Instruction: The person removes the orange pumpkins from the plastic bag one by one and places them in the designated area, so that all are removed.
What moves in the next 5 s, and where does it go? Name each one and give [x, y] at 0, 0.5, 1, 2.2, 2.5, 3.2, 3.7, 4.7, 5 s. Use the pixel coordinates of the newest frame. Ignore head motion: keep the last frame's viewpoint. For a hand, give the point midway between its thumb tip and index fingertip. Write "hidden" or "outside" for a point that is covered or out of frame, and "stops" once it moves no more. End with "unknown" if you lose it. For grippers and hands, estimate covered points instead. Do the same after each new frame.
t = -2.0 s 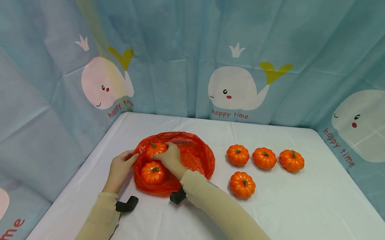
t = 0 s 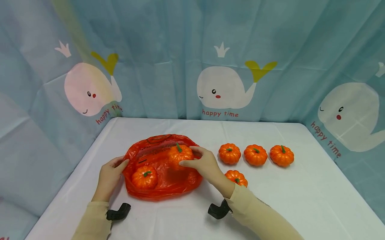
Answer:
orange pumpkin with green stem: [180, 157] [192, 158] [202, 159] [251, 167] [261, 173] [264, 179] stops
right hand: [180, 154] [191, 156] [203, 158] [257, 167] [266, 173] [269, 179] [270, 180] [272, 172] [260, 169]

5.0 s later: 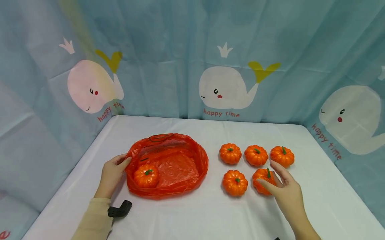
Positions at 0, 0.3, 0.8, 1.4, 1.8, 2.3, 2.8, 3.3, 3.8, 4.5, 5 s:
right hand: [261, 170] [233, 168] [202, 164] [173, 163] [160, 164] [152, 166] [144, 171] [141, 173] stops

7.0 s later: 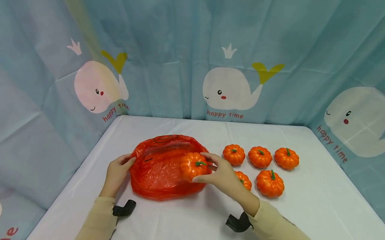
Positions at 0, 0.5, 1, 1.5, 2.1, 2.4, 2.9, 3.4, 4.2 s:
orange pumpkin with green stem: [194, 167] [214, 167] [233, 166] [253, 168] [275, 169] [283, 170] [295, 174] [304, 178] [306, 182]
right hand: [192, 166] [215, 166] [234, 166] [257, 168] [281, 170] [290, 172] [303, 174] [313, 177] [314, 183]

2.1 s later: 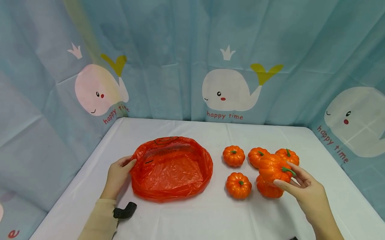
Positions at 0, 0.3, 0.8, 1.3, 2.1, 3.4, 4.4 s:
orange pumpkin with green stem: [275, 170] [283, 171] [295, 175] [305, 178] [307, 183] [305, 187] [305, 187]
right hand: [281, 171] [290, 173] [303, 175] [313, 177] [315, 184] [313, 188] [312, 186]

